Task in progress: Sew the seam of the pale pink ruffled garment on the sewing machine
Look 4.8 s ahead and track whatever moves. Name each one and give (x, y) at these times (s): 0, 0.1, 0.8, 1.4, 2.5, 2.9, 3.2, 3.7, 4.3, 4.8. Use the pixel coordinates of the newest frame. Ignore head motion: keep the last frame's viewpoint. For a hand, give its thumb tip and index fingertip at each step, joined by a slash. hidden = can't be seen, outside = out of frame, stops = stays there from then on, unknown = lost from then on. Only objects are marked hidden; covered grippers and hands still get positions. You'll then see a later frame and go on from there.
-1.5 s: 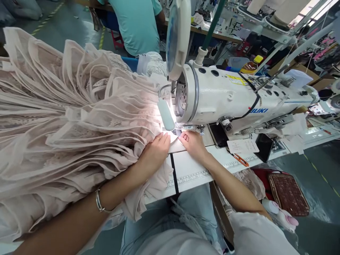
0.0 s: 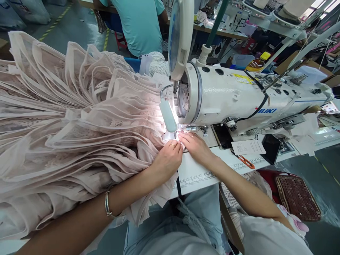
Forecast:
left hand: (176, 151)/(179, 148) (178, 150)/(183, 144) (177, 147)/(182, 140) (177, 145)/(180, 139) (169, 139)/(171, 141) (170, 140)/(175, 138) (170, 141)/(175, 138) (175, 140)/(177, 142) (168, 140)/(178, 139) (174, 140)/(177, 143)
right hand: (184, 142)/(175, 138) (188, 140)/(176, 136) (190, 140)/(176, 134) (187, 139)/(176, 135) (188, 141)/(176, 141) (190, 139)/(179, 139) (190, 138)/(180, 139) (192, 139)/(182, 142) stops

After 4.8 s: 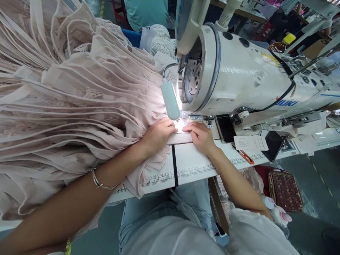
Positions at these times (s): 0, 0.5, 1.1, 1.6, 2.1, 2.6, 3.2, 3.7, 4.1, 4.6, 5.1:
pale pink ruffled garment: (134, 123) (134, 123) (133, 119) (133, 118) (132, 117) (132, 115) (131, 114) (131, 113) (132, 112) (131, 112) (130, 110)
left hand: (174, 129)/(178, 133) (175, 133)/(175, 137) (169, 135)/(177, 133) (171, 132)/(175, 132) (172, 127)/(177, 125) (173, 128)/(172, 122) (177, 129)/(175, 120) (178, 129)/(176, 124) (176, 129)/(173, 121) (176, 129)/(172, 120) (176, 128)/(168, 121)
right hand: (194, 129)/(183, 132) (192, 132)/(182, 135) (189, 134)/(179, 135) (189, 133)/(178, 132) (188, 132)/(176, 126) (189, 130)/(178, 124) (191, 129)/(182, 129) (191, 131)/(179, 124) (187, 131)/(179, 123) (185, 130)/(179, 123) (186, 129)/(180, 126)

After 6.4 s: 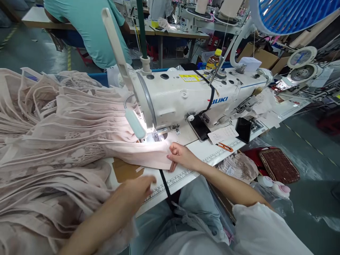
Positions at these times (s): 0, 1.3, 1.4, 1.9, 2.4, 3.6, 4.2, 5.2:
small pale pink fabric tab: hidden hidden hidden (210, 135) (170, 138) (164, 142) (164, 143) hidden
left hand: (145, 188)/(150, 189) (139, 164)/(154, 155) (136, 164)/(151, 150) (146, 155)/(154, 149) (144, 155)/(157, 146) (148, 153)/(156, 144) (154, 156)/(162, 145) (159, 152)/(164, 144)
right hand: (167, 156)/(172, 153) (173, 156)/(176, 158) (188, 148)/(188, 149) (214, 135)/(210, 134) (173, 135)/(171, 133) (164, 141)/(166, 142) (165, 139)/(166, 143) (173, 141)/(159, 139)

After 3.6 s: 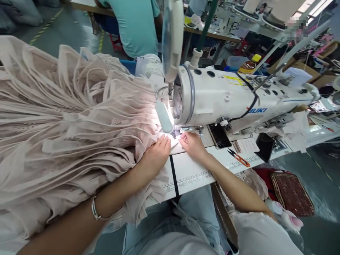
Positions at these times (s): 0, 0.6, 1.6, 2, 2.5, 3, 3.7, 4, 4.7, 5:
left hand: (163, 148)/(171, 140) (168, 152)/(177, 143) (174, 150)/(179, 143) (174, 149)/(178, 141) (174, 147)/(178, 140) (174, 145)/(177, 139) (162, 139)/(166, 141) (166, 140)/(168, 141) (168, 141)/(169, 142) (166, 140)/(171, 137)
right hand: (180, 139)/(181, 141) (182, 137)/(182, 142) (188, 141)/(174, 136) (188, 141)/(172, 135) (186, 141)/(172, 135) (186, 142)/(172, 135) (186, 141)/(175, 140) (185, 142)/(174, 142) (188, 138)/(179, 142) (188, 138)/(179, 142)

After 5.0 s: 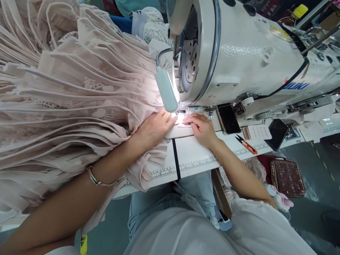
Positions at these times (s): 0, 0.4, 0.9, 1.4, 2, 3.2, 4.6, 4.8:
pale pink ruffled garment: (131, 119) (131, 118) (129, 118) (131, 118) (131, 116) (129, 113) (129, 111) (128, 109)
left hand: (168, 122)/(174, 119) (173, 126)/(178, 128) (171, 125)/(178, 129) (170, 128)/(176, 129) (167, 127)/(176, 126) (171, 123)/(171, 121) (172, 118)/(174, 119) (171, 119)/(173, 118)
right hand: (193, 121)/(183, 126) (192, 123)/(182, 128) (192, 123)/(182, 127) (190, 128)/(179, 131) (190, 127)/(178, 128) (190, 123)/(178, 118) (192, 125)/(179, 117) (193, 126)/(179, 117)

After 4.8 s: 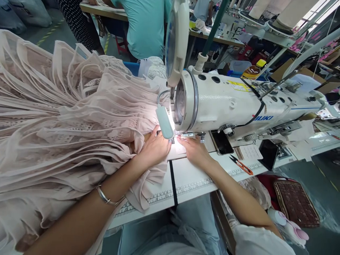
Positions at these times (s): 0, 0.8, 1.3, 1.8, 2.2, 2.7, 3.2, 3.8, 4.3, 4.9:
pale pink ruffled garment: (131, 133) (131, 133) (131, 132) (129, 133) (135, 142) (138, 137) (137, 137) (131, 136) stops
left hand: (169, 141)/(171, 141) (170, 140)/(172, 138) (169, 141)/(172, 138) (157, 138)/(161, 142) (135, 176)/(133, 185) (158, 161)/(163, 154) (159, 160)/(167, 158) (167, 154)/(174, 148) (167, 155)/(172, 145) (163, 150)/(173, 143)
right hand: (189, 147)/(176, 139) (187, 146)/(176, 139) (186, 146)/(175, 138) (189, 143)/(181, 140) (167, 163)/(167, 163) (222, 154)/(218, 151) (262, 148)/(256, 149) (191, 142)/(190, 138) (192, 149)/(188, 149) (180, 141)/(180, 146)

